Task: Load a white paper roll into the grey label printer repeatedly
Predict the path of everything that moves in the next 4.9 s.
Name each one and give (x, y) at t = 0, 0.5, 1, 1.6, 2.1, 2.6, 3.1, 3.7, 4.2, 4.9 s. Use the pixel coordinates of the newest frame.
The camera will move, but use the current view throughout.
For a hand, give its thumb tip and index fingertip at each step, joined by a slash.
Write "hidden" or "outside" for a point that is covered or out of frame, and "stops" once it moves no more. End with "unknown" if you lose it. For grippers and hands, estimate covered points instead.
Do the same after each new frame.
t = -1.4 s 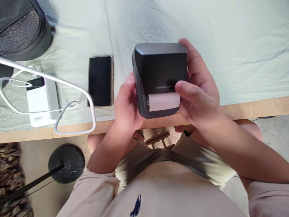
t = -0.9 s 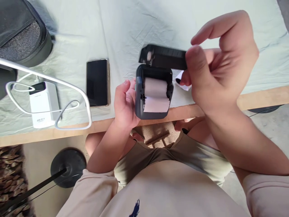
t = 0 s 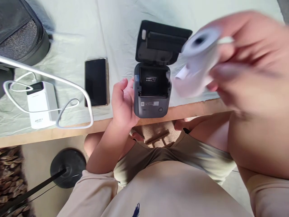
grey label printer: (154, 81) (149, 76) (150, 76) (153, 79) (153, 80) (153, 80) (153, 80) (151, 80) (155, 81) (154, 91)
white paper roll with narrow core: (196, 69) (222, 53) (218, 57) stops
white paper roll with wide black core: (182, 74) (182, 74) (183, 77) (165, 80) hidden (177, 66) (180, 71) (156, 92) (156, 94) (153, 110)
left hand: (123, 74)/(141, 77) (122, 73)/(143, 76) (121, 73)/(143, 75) (125, 70)/(143, 75) (122, 70)/(144, 70) (124, 73)/(144, 70) (126, 75)/(143, 76) (132, 75)/(143, 81) (158, 100)/(145, 78) (152, 86)/(152, 79)

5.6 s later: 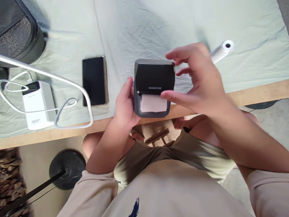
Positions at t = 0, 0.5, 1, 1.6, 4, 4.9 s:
grey label printer: (154, 87) (159, 84) (154, 80) (149, 75) (159, 84) (154, 92)
white paper roll with narrow core: (222, 52) (222, 52) (222, 52) (222, 52) (160, 91) (152, 110)
white paper roll with wide black core: (154, 102) (162, 92) (173, 81) (184, 70) stops
left hand: (135, 71)/(147, 77) (152, 80)/(156, 79) (139, 74)/(148, 78) (132, 70)/(145, 76) (161, 105)/(144, 71) (154, 88)/(153, 79)
right hand: (160, 93)/(163, 63) (169, 90)/(163, 82) unknown

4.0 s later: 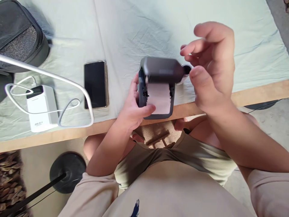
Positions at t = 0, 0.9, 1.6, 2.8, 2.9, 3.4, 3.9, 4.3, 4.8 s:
grey label printer: (158, 87) (153, 95) (155, 94) (154, 86) (151, 84) (149, 87) stops
white paper roll with narrow core: (158, 93) (151, 112) (154, 109) (222, 58) (232, 51) (213, 59) stops
white paper roll with wide black core: (185, 73) (185, 73) (185, 73) (185, 73) (185, 73) (185, 73) (181, 72) (182, 64) (162, 101)
left hand: (159, 107)/(143, 74) (152, 91)/(151, 82) (134, 79)/(147, 83) (139, 80)/(148, 84) (134, 78)/(146, 80) (132, 77)/(143, 83) (129, 76)/(143, 82) (132, 76)/(141, 80) (135, 74)/(145, 81)
right hand: (191, 75)/(183, 40) (162, 103)/(154, 80) (164, 105)/(156, 81) unknown

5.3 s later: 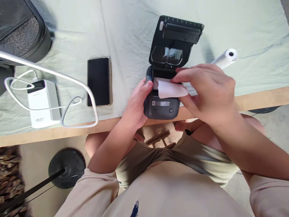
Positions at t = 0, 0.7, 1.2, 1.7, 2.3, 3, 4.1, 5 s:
grey label printer: (164, 83) (164, 86) (163, 95) (162, 92) (168, 85) (160, 81) (163, 80) (165, 80)
white paper roll with narrow core: (225, 60) (225, 60) (225, 60) (225, 60) (225, 60) (225, 60) hidden (165, 91)
white paper roll with wide black core: (169, 88) (165, 94) (161, 113) (162, 107) (170, 91) (207, 65) (192, 77) (192, 77)
left hand: (152, 78)/(158, 80) (165, 102)/(151, 76) (160, 92)/(160, 81) (139, 77)/(154, 81) (158, 84)/(163, 82) (145, 76)/(156, 79) (148, 76)/(158, 81) (158, 81)/(155, 82)
right hand: (177, 86)/(167, 84) (211, 61)/(218, 28) (161, 104)/(162, 70) (170, 99)/(168, 64) (177, 87)/(174, 83) (198, 73)/(199, 55) unknown

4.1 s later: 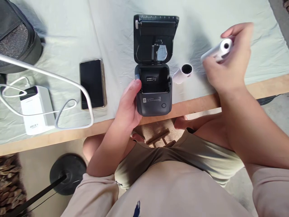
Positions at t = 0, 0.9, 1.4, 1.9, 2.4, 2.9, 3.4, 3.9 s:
grey label printer: (154, 78) (154, 78) (159, 81) (154, 92) (156, 94) (155, 93) (162, 86) (157, 85)
white paper roll with narrow core: hidden (156, 89) (159, 93) (153, 109) (154, 112) (153, 108) (163, 93) (180, 81)
left hand: (140, 76)/(149, 79) (147, 79)/(146, 81) (162, 99)/(148, 78) (155, 86)/(153, 80) (154, 89)/(154, 78) (137, 76)/(146, 82) (151, 81)/(156, 83) (148, 76)/(153, 82)

